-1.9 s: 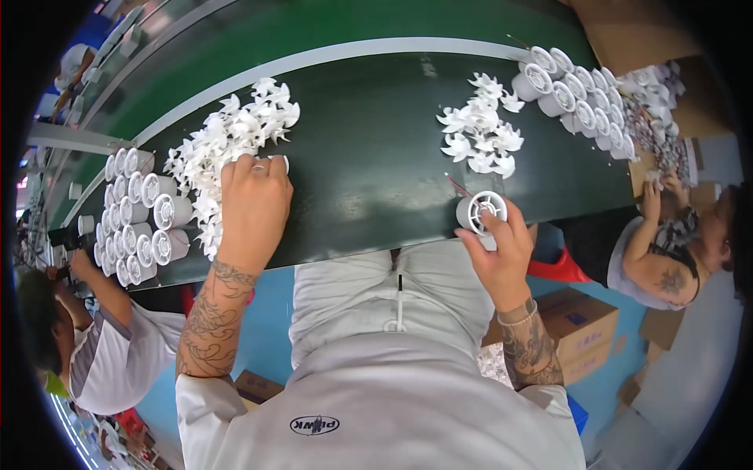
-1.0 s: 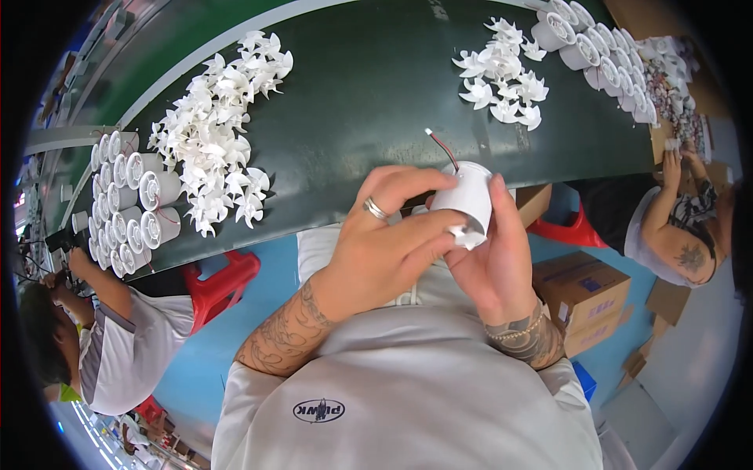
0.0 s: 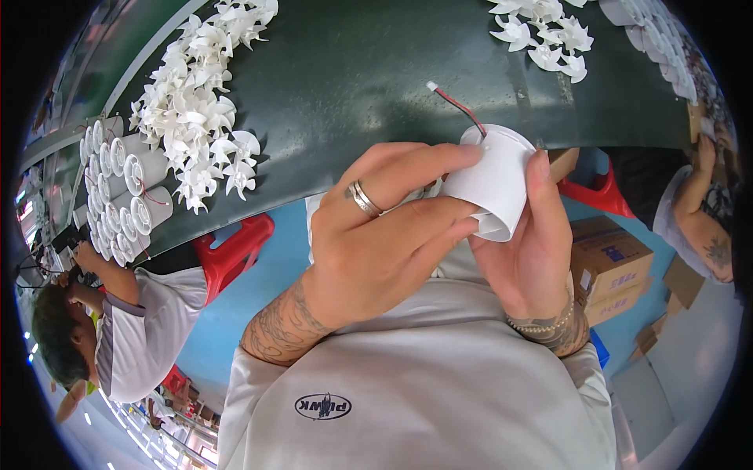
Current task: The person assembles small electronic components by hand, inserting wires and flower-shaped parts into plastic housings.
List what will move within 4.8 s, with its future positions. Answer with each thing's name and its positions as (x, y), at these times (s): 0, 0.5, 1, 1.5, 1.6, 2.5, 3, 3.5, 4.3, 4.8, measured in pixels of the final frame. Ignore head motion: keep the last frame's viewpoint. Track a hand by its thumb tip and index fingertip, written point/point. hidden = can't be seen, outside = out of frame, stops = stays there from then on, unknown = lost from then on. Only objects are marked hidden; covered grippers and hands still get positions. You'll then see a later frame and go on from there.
white plastic housing: (489, 181) (490, 173) (474, 189) (455, 179) (454, 177) (473, 175) (460, 177) (401, 89) (409, 45) (341, 3)
white flower-shaped fan blade: (482, 222) (479, 216) (477, 212) (457, 204) (459, 205) (479, 200) (468, 191) (407, 94) (434, 60) (450, 41)
left hand: (458, 224)/(448, 207) (460, 202)/(430, 182) (447, 209)/(463, 169) (427, 205)/(446, 157) (426, 201)/(446, 158) (439, 202)/(464, 126) (436, 200)/(458, 127) (415, 113)/(400, 78) (429, 49)/(422, 5) outside
right hand: (552, 156)/(486, 133) (543, 153)/(486, 132) (513, 148)/(460, 147) (490, 134)/(441, 141) (487, 132)/(438, 141) (511, 118)/(448, 125) (489, 111)/(429, 132) (437, 82)/(427, 72) (479, 20)/(490, 17) (459, 33)/(464, 10)

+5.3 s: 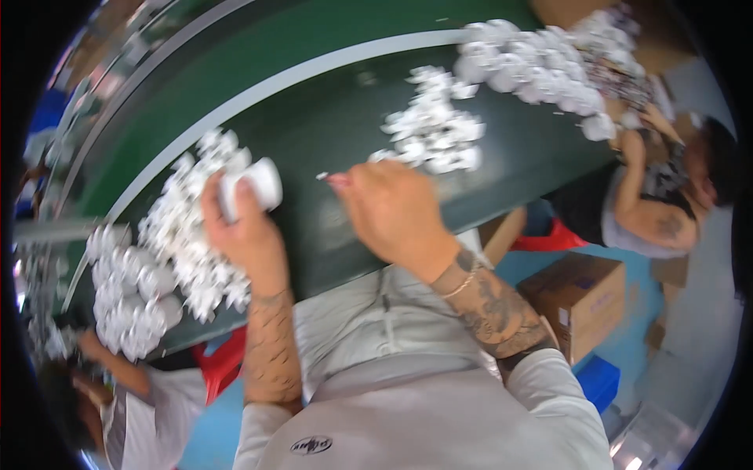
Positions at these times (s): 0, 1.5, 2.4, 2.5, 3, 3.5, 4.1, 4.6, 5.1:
white flower-shaped fan blade: (384, 160) (391, 189) (385, 185) stops
white plastic housing: (474, 65) (474, 65) (460, 57) (446, 53) (393, 176) (377, 239) (378, 265) (343, 281) (222, 335)
white flower-shaped fan blade: hidden hidden (260, 282) (261, 267) (384, 231) (392, 263) hidden hidden hidden
left hand: (240, 184)/(229, 173) (423, 322)/(425, 309) (259, 292)/(245, 277) (265, 274)/(254, 258) (361, 237)/(357, 216) (375, 270)/(366, 257) (377, 282)/(346, 285) (374, 288)/(348, 243) (249, 331)/(213, 326)
right hand: (343, 181)/(360, 192) (410, 200)/(395, 183) (459, 74)/(461, 56) (447, 72)/(447, 53) (452, 126)/(401, 118) (443, 188)/(381, 181) (467, 217)/(403, 199) (422, 215)/(373, 216) (336, 315)/(310, 285)

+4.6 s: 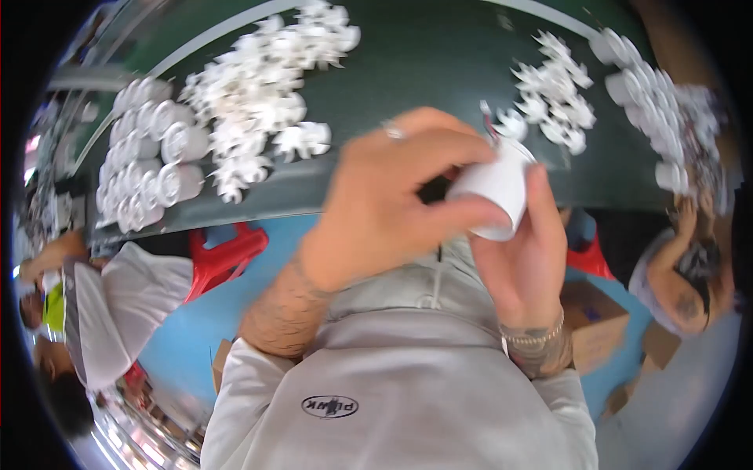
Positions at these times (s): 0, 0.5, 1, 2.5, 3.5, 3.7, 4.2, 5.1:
white plastic housing: (494, 188) (248, 213) (170, 184) (168, 177) stops
white plastic housing: (624, 88) (624, 88) (635, 92) (572, 136) (556, 187) (551, 184) (538, 181) (507, 199)
white flower-shaped fan blade: hidden hidden hidden (458, 73) (533, 221) (531, 217) (507, 219) (493, 221)
left hand: (484, 219)/(486, 157) (285, 220)/(243, 201) (191, 193)/(178, 189) (451, 85)/(459, 56) (503, 223)/(505, 208) (499, 224)/(502, 209) (490, 223)/(463, 207) (490, 234)/(502, 158)
right hand: (554, 172)/(502, 148) (409, 236)/(401, 189) (633, 109)/(649, 99) (601, 127)/(548, 101) (595, 159)/(535, 133) (589, 155)/(526, 132) (572, 164)/(542, 173) (544, 169)/(489, 166)

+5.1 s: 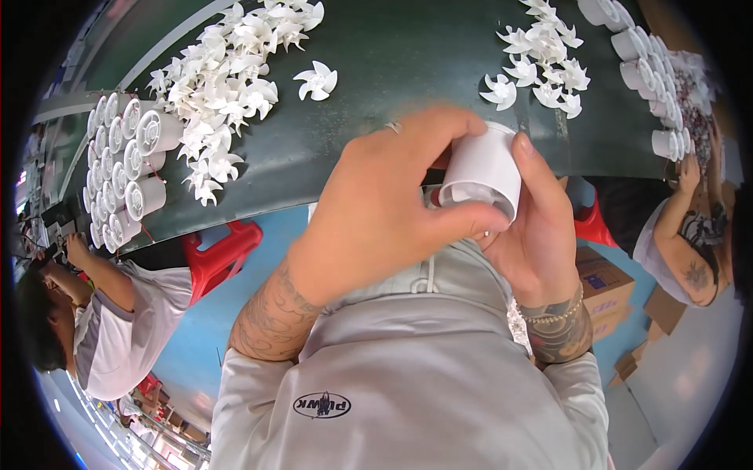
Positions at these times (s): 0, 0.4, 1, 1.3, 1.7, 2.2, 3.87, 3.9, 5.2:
white plastic housing: (481, 176) (284, 216) (156, 191) (184, 162) (170, 189) (178, 204) (159, 188) stops
white plastic housing: (638, 74) (638, 74) (638, 74) (655, 90) (643, 121) (638, 126) (637, 131) (634, 137) (577, 204)
white flower-shaped fan blade: (316, 81) (316, 81) (316, 81) (316, 81) (316, 81) (316, 81) (390, 112) (411, 120) hidden
left hand: (472, 213)/(476, 127) (283, 238)/(261, 188) (165, 224)/(155, 210) (201, 179)/(180, 176) (189, 186)/(171, 200) (197, 204)/(169, 196) (386, 125)/(384, 101) (407, 136)/(405, 109) (525, 219)/(493, 199)
right hand: (526, 135)/(465, 137) (483, 189)/(458, 159) (625, 86)/(643, 76) (645, 91)/(654, 99) (649, 115)/(652, 117) (630, 118)/(643, 121) (649, 127)/(637, 117) (649, 132)/(631, 115) (615, 184)/(548, 144)

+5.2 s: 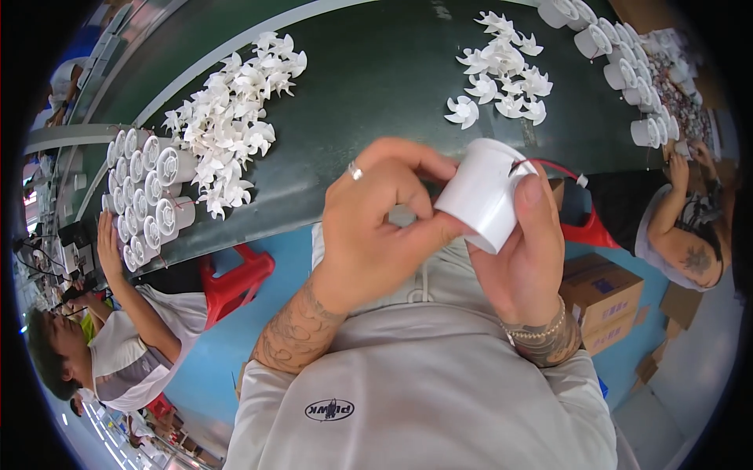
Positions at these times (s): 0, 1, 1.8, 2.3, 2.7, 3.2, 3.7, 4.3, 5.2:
white plastic housing: (485, 194) (462, 198) hidden hidden hidden (378, 98) (383, 76) (287, 44) (443, 119)
white flower-shaped fan blade: hidden (463, 227) hidden hidden hidden hidden hidden (525, 135) hidden
small motor with red wire: hidden hidden hidden hidden hidden hidden hidden (285, 35) (447, 163)
left hand: (464, 219)/(426, 204) (428, 220)/(439, 179) (408, 151)/(387, 132) (424, 125)/(404, 109) (409, 111)/(407, 101) (395, 107)/(381, 95) (395, 92)/(384, 50) (280, 32)/(297, 22) (441, 109)/(418, 76)
right hand: (551, 173)/(485, 150) (496, 161)/(450, 160) (409, 122)/(392, 113) (421, 97)/(410, 91) (421, 83)/(421, 78) (397, 97)/(400, 86) (407, 81)/(410, 73) (540, 147)/(545, 142) (455, 113)/(435, 138)

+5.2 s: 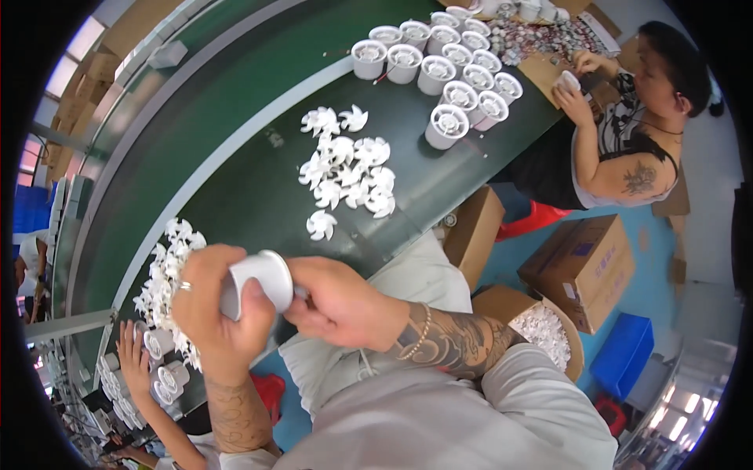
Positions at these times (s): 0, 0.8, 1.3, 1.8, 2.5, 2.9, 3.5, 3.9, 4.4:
white plastic housing: (259, 283) (295, 287) (474, 244) hidden hidden hidden hidden hidden hidden
large pile of white fan blades: (171, 282) (171, 282) (171, 282) (171, 282) (179, 293) (174, 288) (184, 285) (176, 293) (187, 288)
small pile of white fan blades: (346, 164) (346, 164) (346, 164) (346, 164) (333, 162) (275, 216) (242, 246) (224, 277) (232, 269)
left hand: (247, 284)/(234, 260) (293, 286)/(283, 260) (423, 315)/(418, 298) (336, 253)/(323, 230) (238, 334)/(183, 324) (271, 315)/(218, 289) (266, 305)/(244, 281) (230, 347)/(176, 326) (269, 343)/(249, 321)
right hand: (289, 250)/(280, 282) (500, 1)/(496, 0) (473, 243)/(472, 232) (465, 174)/(465, 158) (367, 206)/(349, 144) (298, 241)/(264, 200) (226, 234)/(216, 209) (232, 319)/(200, 285) (436, 170)/(444, 142)

